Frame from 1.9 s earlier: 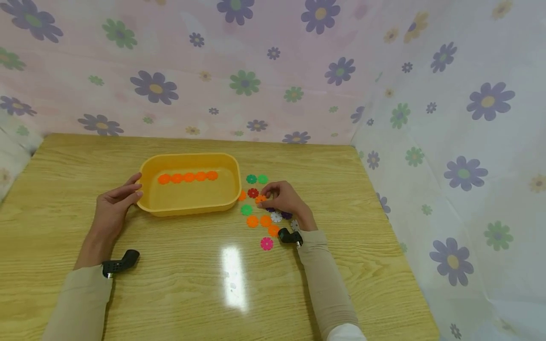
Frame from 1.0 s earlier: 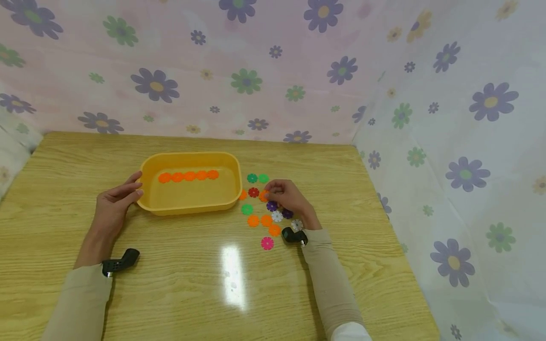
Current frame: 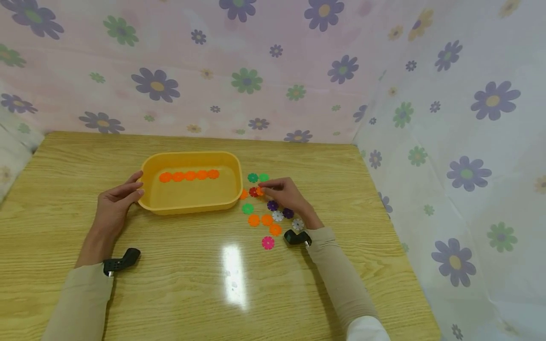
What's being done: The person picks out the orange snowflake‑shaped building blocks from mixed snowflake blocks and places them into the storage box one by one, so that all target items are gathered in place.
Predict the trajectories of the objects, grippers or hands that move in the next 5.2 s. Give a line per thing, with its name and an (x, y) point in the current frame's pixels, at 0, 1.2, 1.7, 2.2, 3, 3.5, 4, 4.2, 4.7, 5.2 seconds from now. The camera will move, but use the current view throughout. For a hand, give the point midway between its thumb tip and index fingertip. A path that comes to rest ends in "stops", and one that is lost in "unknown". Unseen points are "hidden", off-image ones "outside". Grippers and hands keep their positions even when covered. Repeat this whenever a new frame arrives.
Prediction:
orange snowflake block: (260, 191) (207, 184) (196, 189) (186, 197) (180, 202) (169, 197) (168, 196) stops
right hand: (265, 188) (212, 183) (199, 188) (188, 195) (182, 202) (173, 196) (171, 196) (169, 197) stops

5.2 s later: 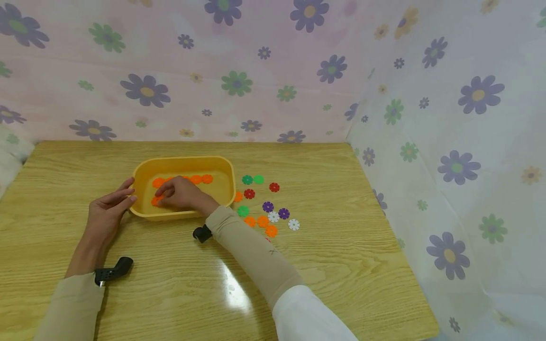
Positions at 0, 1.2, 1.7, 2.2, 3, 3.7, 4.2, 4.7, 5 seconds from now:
orange snowflake block: (263, 222) (263, 222) hidden hidden (262, 221) (260, 220) (259, 218) (257, 212) (254, 214)
right hand: (158, 202) (151, 185) (172, 154) (239, 161) (263, 219) (263, 219) (262, 220) (259, 215) (258, 213)

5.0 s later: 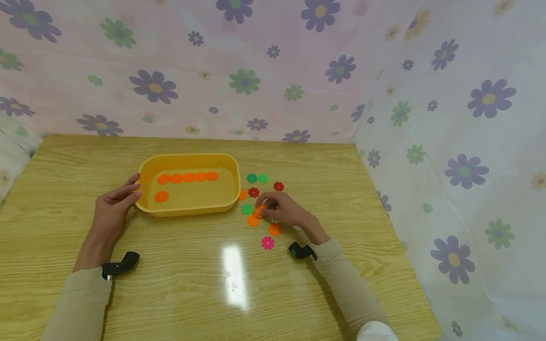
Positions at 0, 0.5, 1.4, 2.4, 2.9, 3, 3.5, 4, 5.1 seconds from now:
orange snowflake block: (259, 212) (245, 218) (208, 192) (197, 191) (198, 189) (198, 190) (193, 193) (183, 203) (176, 198)
right hand: (262, 212) (247, 220) (212, 193) (200, 190) (201, 190) (200, 190) (197, 193) (186, 204) (178, 199)

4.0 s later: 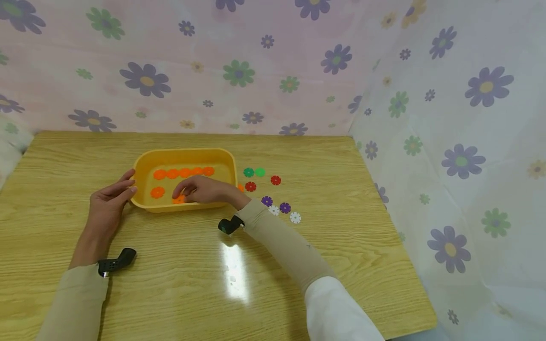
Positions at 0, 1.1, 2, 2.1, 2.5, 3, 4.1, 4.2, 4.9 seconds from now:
orange snowflake block: (179, 199) (171, 194) stops
right hand: (182, 200) (174, 195) (176, 190) (176, 189) (173, 178) (180, 146) (256, 190) (258, 198) (255, 217)

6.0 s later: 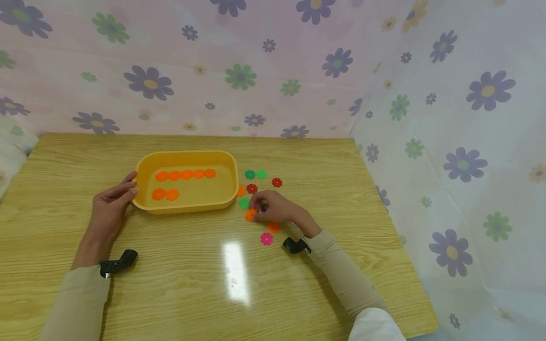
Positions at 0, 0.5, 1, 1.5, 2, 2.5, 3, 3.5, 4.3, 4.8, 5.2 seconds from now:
orange snowflake block: (251, 216) (250, 218) (231, 219) (208, 190) (202, 182) (196, 190) (195, 197) (187, 197) (184, 196) stops
right hand: (257, 217) (252, 218) (232, 219) (213, 189) (204, 182) (199, 189) (197, 194) (190, 197) stops

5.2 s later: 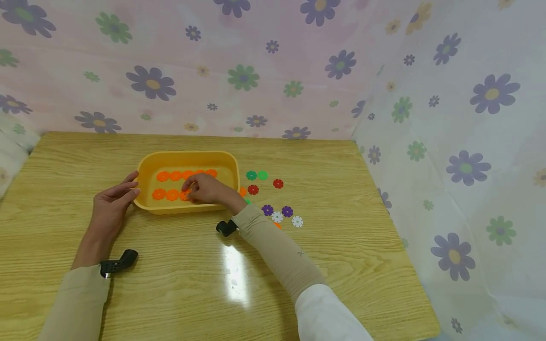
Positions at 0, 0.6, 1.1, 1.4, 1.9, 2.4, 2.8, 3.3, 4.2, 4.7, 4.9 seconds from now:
orange snowflake block: (278, 225) (278, 225) (278, 225) (278, 225) (278, 225) (278, 225) (273, 225) (276, 225) (278, 226) (268, 228) (262, 225)
right hand: (187, 196) (188, 196) (190, 193) (193, 174) (238, 168) (266, 226) (269, 232) (274, 231) (278, 231) (272, 229) (266, 227)

